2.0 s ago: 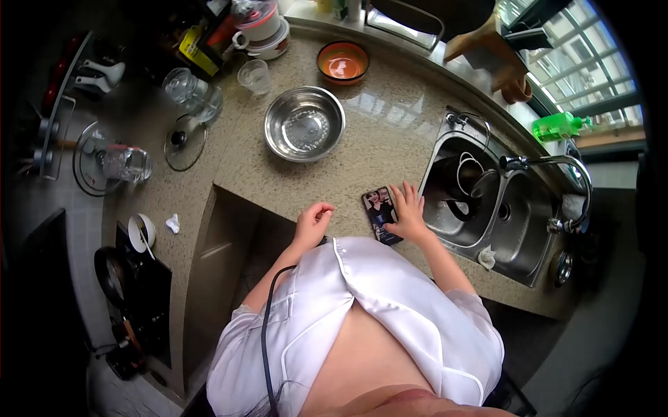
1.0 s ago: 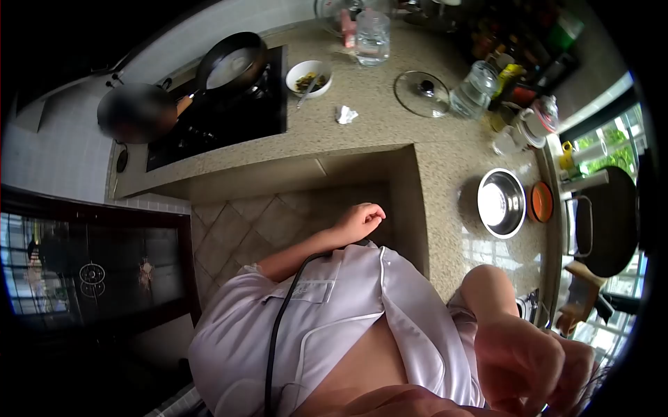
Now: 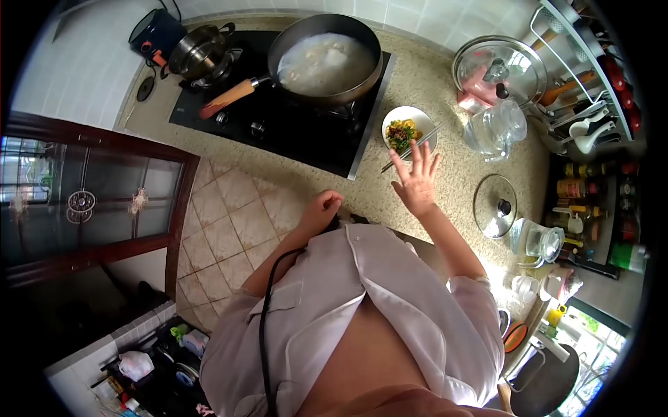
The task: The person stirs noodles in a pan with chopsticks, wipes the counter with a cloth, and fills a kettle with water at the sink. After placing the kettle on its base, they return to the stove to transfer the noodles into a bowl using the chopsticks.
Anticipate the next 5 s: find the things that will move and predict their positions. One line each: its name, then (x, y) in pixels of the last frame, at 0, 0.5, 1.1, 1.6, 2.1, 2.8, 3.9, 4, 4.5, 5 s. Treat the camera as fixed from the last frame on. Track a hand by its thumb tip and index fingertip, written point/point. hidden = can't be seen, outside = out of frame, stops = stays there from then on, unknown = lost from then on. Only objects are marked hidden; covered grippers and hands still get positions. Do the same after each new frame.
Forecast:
pair of metal chopsticks: (410, 149) (412, 139) (372, 48) (323, 54) (320, 67) (334, 61) (343, 61) (335, 64) (344, 74) (385, 107)
left hand: (338, 200)/(340, 198) (333, 172)/(334, 171) (262, 146)/(265, 144) (243, 153)/(246, 153) (256, 153)/(259, 153) (261, 161)/(264, 160) (263, 165)/(266, 162) (263, 166)/(266, 163) (267, 166)/(269, 164) (278, 164)/(280, 162)
right hand: (397, 183)/(389, 151) (400, 140)/(397, 122) (352, 34)/(360, 39) (313, 41)/(316, 46) (302, 65)/(306, 65) (321, 49)/(323, 54) (329, 52)/(333, 56) (322, 52)/(325, 55) (327, 67)/(333, 67) (395, 105)/(388, 106)

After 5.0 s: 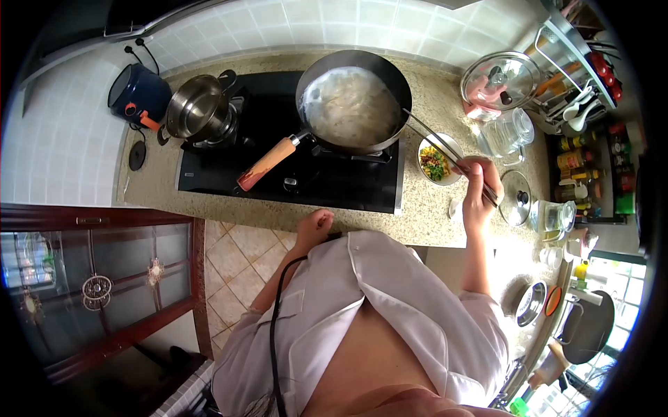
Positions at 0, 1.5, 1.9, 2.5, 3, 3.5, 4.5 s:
pair of metal chopsticks: (449, 155) (404, 112) (372, 85) (383, 110) (366, 108) (381, 103) (394, 91)
left hand: (330, 218)/(329, 215) (226, 190)/(236, 182) (261, 170)/(256, 161) (260, 166)/(250, 159) (260, 164)/(252, 158) (262, 165)/(252, 158) (256, 171)/(248, 159)
right hand: (477, 164)/(465, 162) (415, 103)/(412, 107) (366, 81)/(366, 80) (381, 104)/(380, 106) (369, 111)/(368, 109) (374, 99)/(375, 101) (395, 94)/(396, 90)

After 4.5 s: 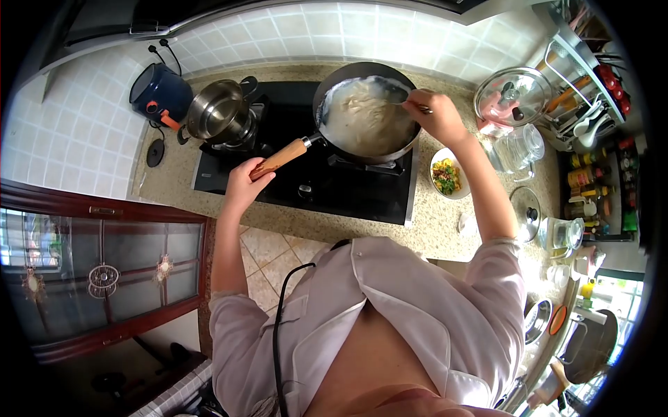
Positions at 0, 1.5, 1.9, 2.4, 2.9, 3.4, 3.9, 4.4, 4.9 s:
pair of metal chopsticks: (407, 104) (463, 264) (457, 273) (449, 272) (472, 259) (496, 268) hidden hidden hidden
crumpled white tissue: (467, 223) (458, 216) (438, 236) (443, 228) (449, 221) (473, 221) stops
left hand: (273, 174)/(266, 163) (318, 188)/(323, 181) (329, 195)/(334, 190) (334, 207)/(339, 202) (378, 225)/(381, 221) (411, 243)/(412, 239) (441, 245)/(443, 245) (525, 399)/(543, 395) outside/(514, 409)
right hand: (408, 107)/(409, 103) (455, 220)/(456, 221) (442, 243)/(441, 236) (440, 232)/(444, 229) (455, 224)/(454, 220) (475, 230)/(480, 226) (480, 242)/(483, 238) stops

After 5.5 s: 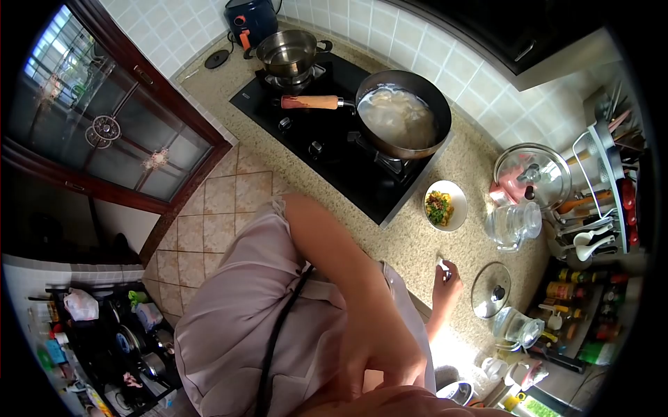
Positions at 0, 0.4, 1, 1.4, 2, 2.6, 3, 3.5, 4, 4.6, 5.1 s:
pair of metal chopsticks: hidden hidden hidden hidden (445, 142) (409, 86) (394, 105) (425, 131) (440, 162) (445, 196) (438, 209)
left hand: outside (307, 402)/(345, 398) (367, 333)/(360, 327) (369, 178)/(373, 185) (326, 160)/(330, 165) (286, 150)/(291, 153) (291, 141)/(294, 144) (307, 153)/(312, 156) (328, 173)/(331, 176) (354, 191)/(358, 194) (361, 218)/(365, 218)
right hand: (440, 268)/(445, 263) (439, 260)/(443, 253) (437, 247)/(442, 241) (468, 238)/(462, 234) (469, 139)/(465, 154) (405, 80)/(412, 84) (405, 97)/(408, 101) (436, 131)/(436, 144) (461, 175)/(450, 175) (470, 217)/(454, 212) (468, 231)/(454, 227)

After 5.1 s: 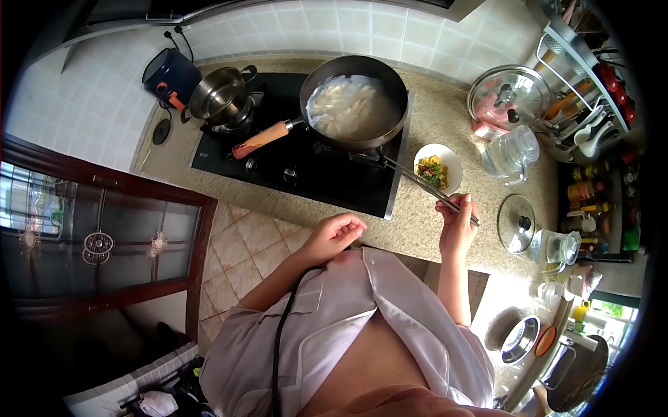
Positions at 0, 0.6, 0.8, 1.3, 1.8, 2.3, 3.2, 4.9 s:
pair of metal chopsticks: (430, 189) (420, 188) (405, 183) (377, 167) (376, 173) (378, 175) (372, 169) (370, 174)
left hand: (359, 233)/(363, 229) (343, 225)/(347, 222) (323, 220)/(328, 218) (251, 173)/(249, 163) (245, 153)/(238, 140) stops
right hand: (469, 198)/(453, 200) (458, 199)/(445, 201) (443, 190)/(430, 193) (415, 172)/(401, 176) (413, 180)/(398, 183) (414, 183)/(401, 185) (409, 172)/(396, 176) (407, 177)/(393, 183)

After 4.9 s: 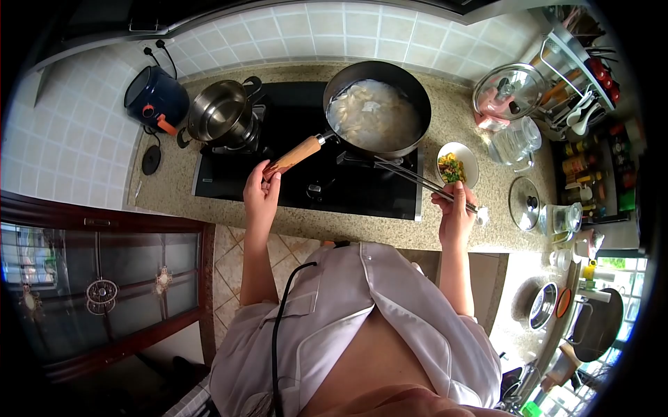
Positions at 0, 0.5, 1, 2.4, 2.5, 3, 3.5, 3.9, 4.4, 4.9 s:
pair of metal chopsticks: (426, 185) (426, 184) (426, 182) (433, 175) (436, 175) (420, 171) (422, 175) (425, 178) (425, 179) (432, 165)
right hand: (461, 184)/(448, 190) (460, 184)/(447, 190) (461, 182)/(448, 187) (471, 178)/(458, 180) (472, 176)/(458, 178) (460, 170)/(445, 177) (462, 175)/(447, 182) (463, 178)/(449, 184) (461, 177)/(447, 183) (467, 165)/(452, 169)

